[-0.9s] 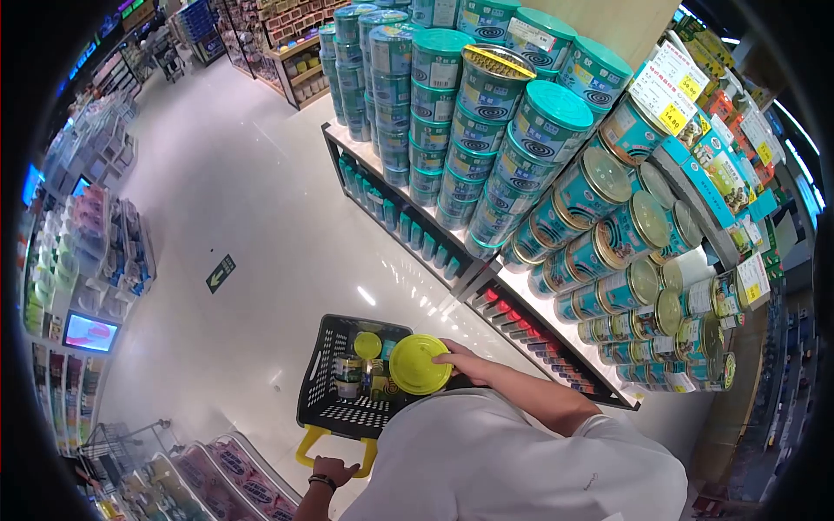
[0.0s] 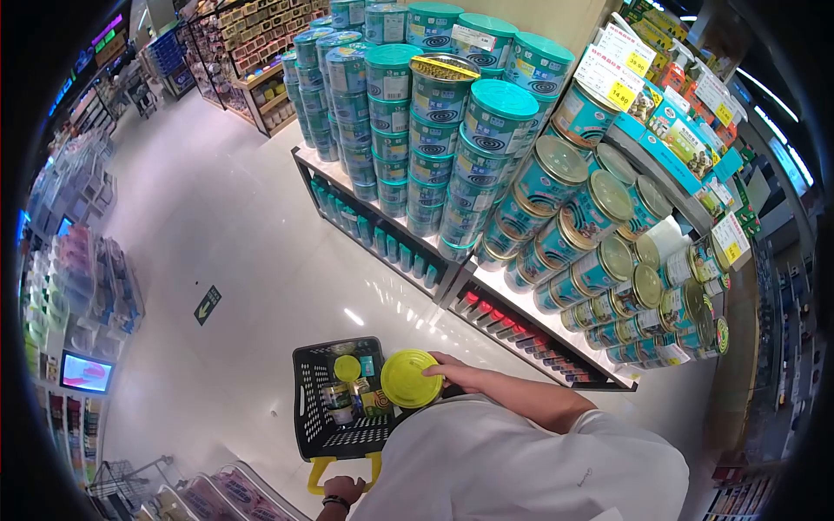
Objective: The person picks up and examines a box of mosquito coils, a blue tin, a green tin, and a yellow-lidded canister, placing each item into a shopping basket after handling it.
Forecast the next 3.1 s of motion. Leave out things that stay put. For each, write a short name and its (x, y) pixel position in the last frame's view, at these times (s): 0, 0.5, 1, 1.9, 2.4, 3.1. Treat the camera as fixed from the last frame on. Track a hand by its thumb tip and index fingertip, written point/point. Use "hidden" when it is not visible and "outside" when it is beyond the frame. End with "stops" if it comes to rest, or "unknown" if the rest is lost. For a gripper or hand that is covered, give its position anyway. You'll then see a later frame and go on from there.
yellow-lidded blue canister: (410, 378) (407, 388) (404, 387) (494, 401) (584, 419) (649, 444)
black shopping basket with yellow handle: (341, 402) (349, 413) (355, 410) (372, 423) (402, 460) (473, 483)
left hand: (361, 481)/(350, 489) (352, 500)/(339, 504) (342, 495)/(330, 498) (379, 489)/(368, 496) (417, 480)/(403, 484) (484, 492)/(473, 497)
right hand: (424, 372)/(419, 358) (417, 381)/(417, 365) (416, 382)/(419, 365) (515, 398)/(500, 384) (601, 418)/(587, 407) (661, 447)/(648, 440)

